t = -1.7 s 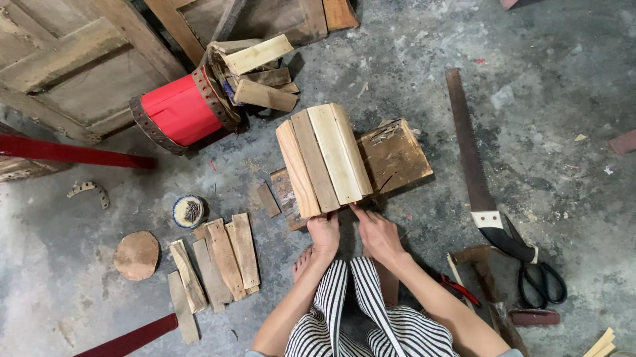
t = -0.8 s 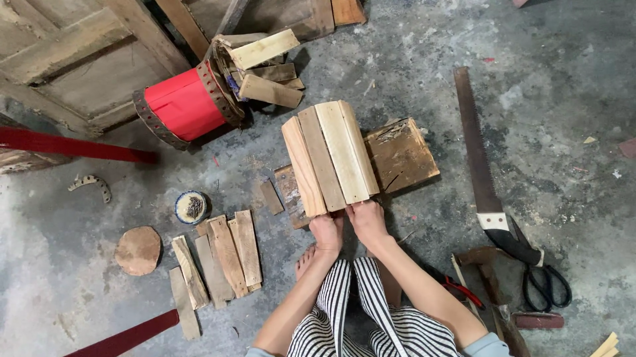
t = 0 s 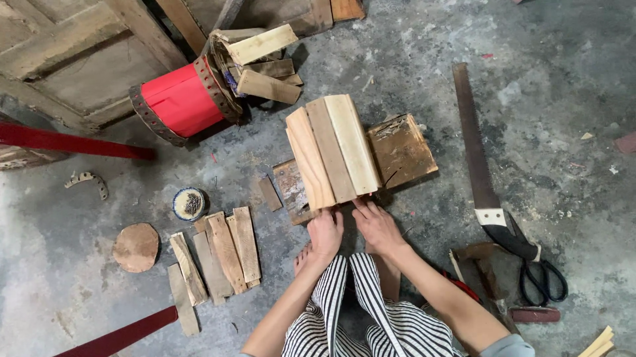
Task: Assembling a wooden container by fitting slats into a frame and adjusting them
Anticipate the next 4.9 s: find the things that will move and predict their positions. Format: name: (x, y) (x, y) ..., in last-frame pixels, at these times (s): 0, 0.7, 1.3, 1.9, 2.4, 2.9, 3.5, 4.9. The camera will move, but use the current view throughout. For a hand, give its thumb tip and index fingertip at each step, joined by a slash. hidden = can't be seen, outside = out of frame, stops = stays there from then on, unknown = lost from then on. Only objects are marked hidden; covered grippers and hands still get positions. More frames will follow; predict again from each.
left hand: (337, 212)/(331, 218) (338, 217)/(334, 217) (331, 221)/(314, 214) (330, 202)/(324, 199) (326, 206)/(322, 203) (325, 206)/(321, 202) (326, 209)/(323, 206) (327, 212)/(320, 209)
right hand: (356, 220)/(357, 218) (356, 223)/(356, 217) (357, 225)/(358, 218) (356, 224)/(357, 217) (355, 221)/(358, 217) (348, 207)/(346, 203) (349, 206)/(349, 207) (353, 204)/(362, 213)

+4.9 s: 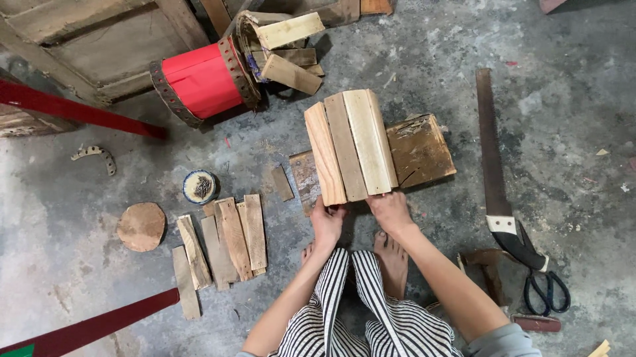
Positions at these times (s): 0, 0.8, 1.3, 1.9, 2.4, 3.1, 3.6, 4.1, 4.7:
red-handled pliers: (468, 287) (468, 287) (468, 287) (468, 287) (468, 287) (468, 287) (465, 286) (461, 286) (521, 265)
left hand: (343, 206)/(336, 203) (339, 205)/(336, 205) (342, 214)/(340, 213) (362, 192)/(357, 186) (364, 192)/(355, 190) (365, 195)/(355, 187) (363, 195)/(355, 192) (366, 196)/(352, 186) (363, 195)/(353, 185)
right hand: (368, 201)/(376, 211) (368, 198)/(376, 208) (370, 201)/(373, 208) (367, 200)/(371, 206) (371, 200)/(376, 210) (467, 298)/(490, 287) (446, 298)/(473, 287) (453, 299)/(475, 292) (505, 276)/(535, 272)

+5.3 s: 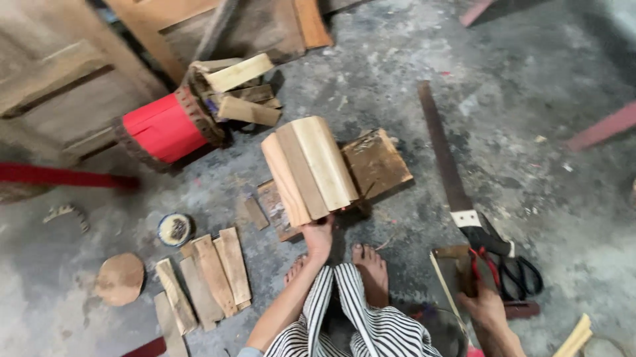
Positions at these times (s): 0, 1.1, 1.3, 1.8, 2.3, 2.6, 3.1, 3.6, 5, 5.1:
red-handled pliers: (482, 260) (398, 273) stops
rusty claw hammer: (462, 266) (344, 241) (342, 236) (340, 232) (343, 232) (344, 232) (347, 230) (341, 234) (357, 238) (372, 240)
left hand: (330, 213)/(323, 208) (328, 218)/(308, 200) (324, 218)/(303, 199) (327, 217)/(304, 199) (328, 216)/(307, 199) (327, 216)/(306, 199) (326, 217)/(303, 196) (323, 221)/(304, 198) (328, 217)/(327, 221) (329, 216)/(320, 209)
right hand: (460, 295)/(472, 279) (352, 262)/(354, 238) (344, 258)/(346, 242) (342, 252)/(346, 234) (344, 251)/(349, 232) (346, 254)/(351, 236) (351, 254)/(356, 232) (344, 254)/(347, 233) (365, 264)/(368, 247) (383, 268)/(389, 245)

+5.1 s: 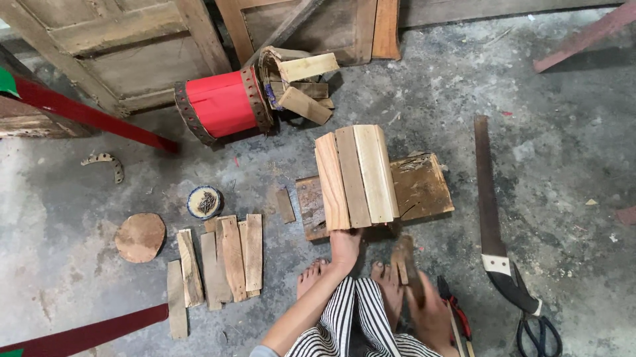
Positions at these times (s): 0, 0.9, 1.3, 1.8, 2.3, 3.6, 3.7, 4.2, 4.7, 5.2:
rusty claw hammer: (405, 263) (459, 283) (459, 283) (459, 283) (459, 283) (378, 254) (377, 251) (371, 250) stops
left hand: (363, 227)/(355, 218) (362, 223)/(357, 220) (362, 228)/(357, 225) (360, 225)/(357, 225) (365, 228)/(346, 214) (354, 240)/(353, 216) (360, 233)/(347, 212) stops
right hand: (408, 293)/(419, 272) (363, 228)/(369, 224) (362, 230)/(370, 229) (353, 232)/(364, 236) (419, 267)/(418, 256) (376, 276)/(377, 262) (374, 272)/(376, 258) (369, 267)/(372, 256) (370, 265)/(376, 246) (374, 266)/(379, 245)

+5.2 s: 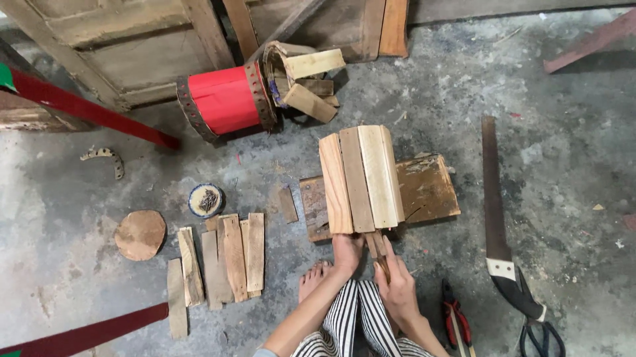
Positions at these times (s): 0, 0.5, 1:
rusty claw hammer: (378, 251) (381, 249) (391, 258)
left hand: (363, 229)/(353, 212) (364, 231)/(354, 211) (364, 232)/(367, 228)
right hand: (379, 266)/(385, 245) (380, 265)/(388, 239) (394, 283)/(403, 257)

